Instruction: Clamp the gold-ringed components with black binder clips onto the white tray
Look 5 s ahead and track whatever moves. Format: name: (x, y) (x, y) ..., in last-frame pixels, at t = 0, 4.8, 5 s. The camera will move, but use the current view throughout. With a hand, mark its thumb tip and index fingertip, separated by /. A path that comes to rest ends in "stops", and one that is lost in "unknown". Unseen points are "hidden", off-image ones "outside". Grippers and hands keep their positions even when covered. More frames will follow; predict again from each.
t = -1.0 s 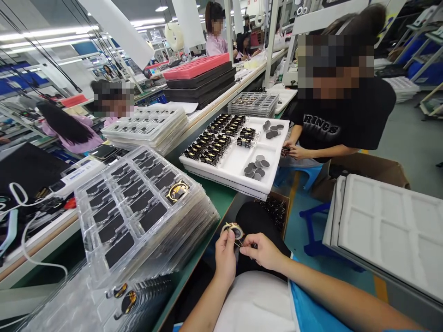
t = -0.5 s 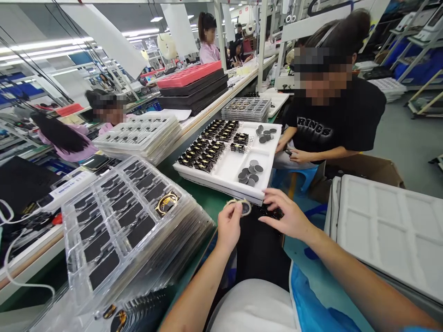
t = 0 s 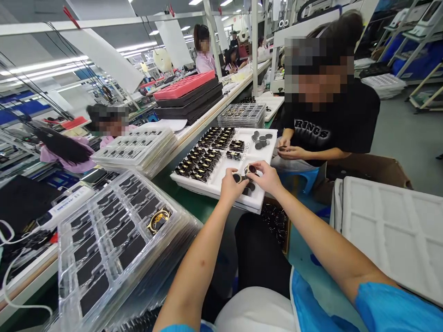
gold-ringed watch case: (237, 178) (93, 299) (93, 299)
gold-ringed watch case: (251, 171) (133, 251) (133, 251)
left hand: (245, 179)/(237, 171) (220, 273)/(226, 263) (223, 293)/(227, 281)

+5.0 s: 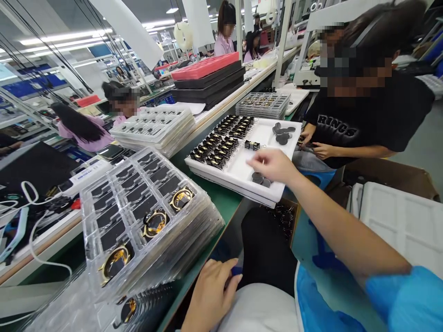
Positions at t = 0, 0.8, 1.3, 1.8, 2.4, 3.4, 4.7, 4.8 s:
gold-ringed watch case: (252, 145) (234, 218) (248, 254) (247, 240) (253, 192) (104, 229) (109, 240) (109, 240)
gold-ringed watch case: hidden hidden hidden hidden hidden hidden (227, 162) (237, 186)
gold-ringed watch case: hidden hidden hidden hidden hidden hidden (229, 163) (240, 187)
black binder clip: (256, 146) (240, 223) (253, 250) (255, 255) (288, 214) hidden hidden hidden
black binder clip: hidden hidden hidden hidden hidden hidden (231, 166) (245, 191)
black binder clip: hidden hidden hidden hidden hidden hidden (224, 159) (232, 183)
left hand: (235, 277)/(240, 266) (232, 230)/(237, 220) (258, 254)/(259, 264) (250, 234)/(256, 234) (265, 190)/(252, 182) (110, 219)/(108, 214) (226, 300)/(227, 295) (230, 273)/(229, 259)
right hand: (248, 165)/(255, 177) (239, 222)/(239, 223) (255, 238)/(253, 239) (254, 259)/(259, 264) (278, 215)/(283, 208) (255, 254)/(255, 256) (223, 157)/(232, 170) (240, 183)/(243, 193)

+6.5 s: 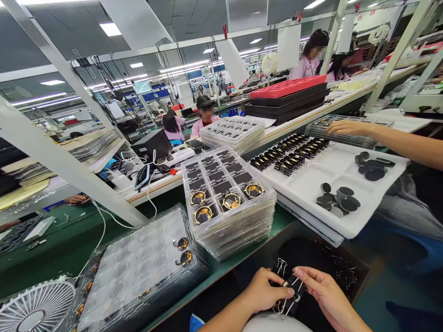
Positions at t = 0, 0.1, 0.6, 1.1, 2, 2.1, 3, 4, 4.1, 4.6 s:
gold-ringed watch case: (282, 282) (285, 284) (298, 301) (312, 313) (273, 249) (270, 244) (303, 249) (328, 185) (327, 182) (337, 183)
gold-ringed watch case: (286, 285) (288, 286) (304, 307) (317, 320) (283, 256) (280, 252) (315, 259) (357, 189) (374, 184) (419, 192)
black binder clip: (296, 285) (299, 287) (309, 283) (333, 294) hidden hidden hidden hidden hidden hidden
black binder clip: (280, 272) (282, 273) (289, 287) (305, 294) (288, 281) (295, 288) (355, 262) hidden hidden hidden
left hand: (296, 295)/(289, 288) (297, 296)/(291, 289) (307, 311)/(304, 306) (321, 323)/(315, 317) (284, 255)/(280, 256) (279, 250)/(277, 250) (312, 253)/(311, 260) (333, 186)/(325, 178) (333, 187)/(325, 178) (347, 188)/(337, 178)
right hand: (296, 269)/(292, 273) (298, 268)/(295, 273) (297, 266)/(300, 280) (318, 272)/(323, 287) (282, 294)/(295, 296) (285, 302)/(288, 288) (341, 261)/(352, 254) (342, 191)/(354, 183) (354, 186)/(372, 180) (419, 172)/(408, 186)

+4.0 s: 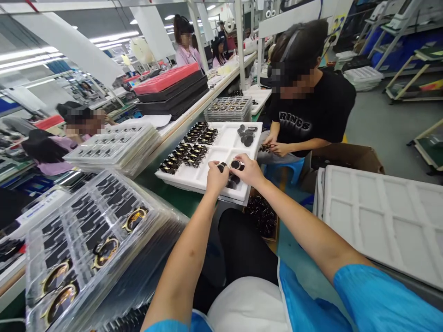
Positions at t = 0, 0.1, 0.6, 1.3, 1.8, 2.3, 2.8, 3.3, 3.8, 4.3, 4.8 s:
gold-ringed watch case: (221, 168) (221, 166) (225, 165) (84, 236) (100, 238) (104, 238) (94, 239) stops
gold-ringed watch case: (236, 164) (241, 157) (260, 153) (115, 204) (125, 208) stops
gold-ringed watch case: hidden hidden hidden hidden hidden hidden (203, 253) (216, 253) (220, 261) (225, 264) (229, 274)
gold-ringed watch case: hidden hidden hidden hidden hidden hidden (205, 254) (218, 255) (222, 263) (228, 265) (232, 278)
black binder clip: hidden hidden hidden hidden hidden hidden (208, 241) (222, 250) (227, 253) (240, 239) hidden
black binder clip: hidden hidden hidden hidden hidden hidden (195, 242) (211, 247) (217, 254) (221, 253) (227, 259)
black binder clip: hidden hidden hidden hidden hidden hidden hidden hidden hidden (227, 278) (225, 287)
left hand: (225, 167)/(219, 163) (226, 168)/(219, 163) (231, 165)/(225, 159) (76, 227)/(82, 230) (95, 237)/(101, 238) (102, 236)/(105, 240) (203, 273)/(201, 258) (212, 254)/(218, 248) (228, 263)/(230, 263) (229, 267)/(230, 266) (234, 275)/(231, 282)
right hand: (230, 170)/(234, 160) (233, 163)/(241, 153) (255, 139)/(256, 151) (114, 199)/(112, 201) (178, 153)/(182, 154) unknown

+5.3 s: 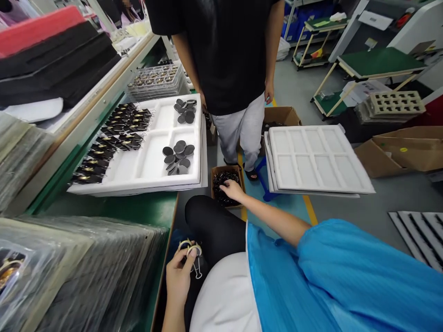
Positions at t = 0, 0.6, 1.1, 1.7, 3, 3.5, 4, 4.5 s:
gold-ringed watch case: (186, 247) (170, 233) (180, 217) (155, 171) (133, 161) outside outside outside
gold-ringed watch case: (195, 251) (178, 232) (187, 216) (165, 171) (177, 145) outside outside outside
black binder clip: (197, 264) (201, 240) (209, 220) hidden hidden hidden hidden hidden
left hand: (195, 250)/(196, 250) (175, 233)/(180, 230) (181, 217)/(187, 215) (160, 167)/(173, 173) (141, 157)/(136, 156) outside outside outside
right hand: (215, 190)/(220, 190) (197, 261)/(198, 244) (206, 224)/(212, 226) (171, 185)/(173, 180) (163, 150)/(169, 140) outside unknown

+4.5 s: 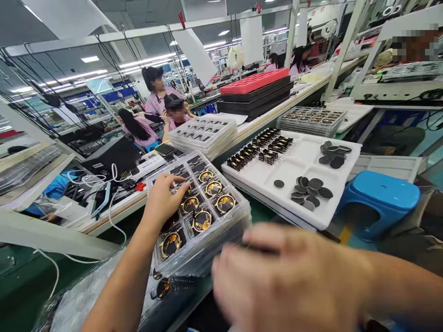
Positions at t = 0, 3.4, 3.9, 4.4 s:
right hand: (235, 249)/(217, 245) (243, 262)/(245, 246) (245, 261)/(248, 248) (253, 260)/(254, 253)

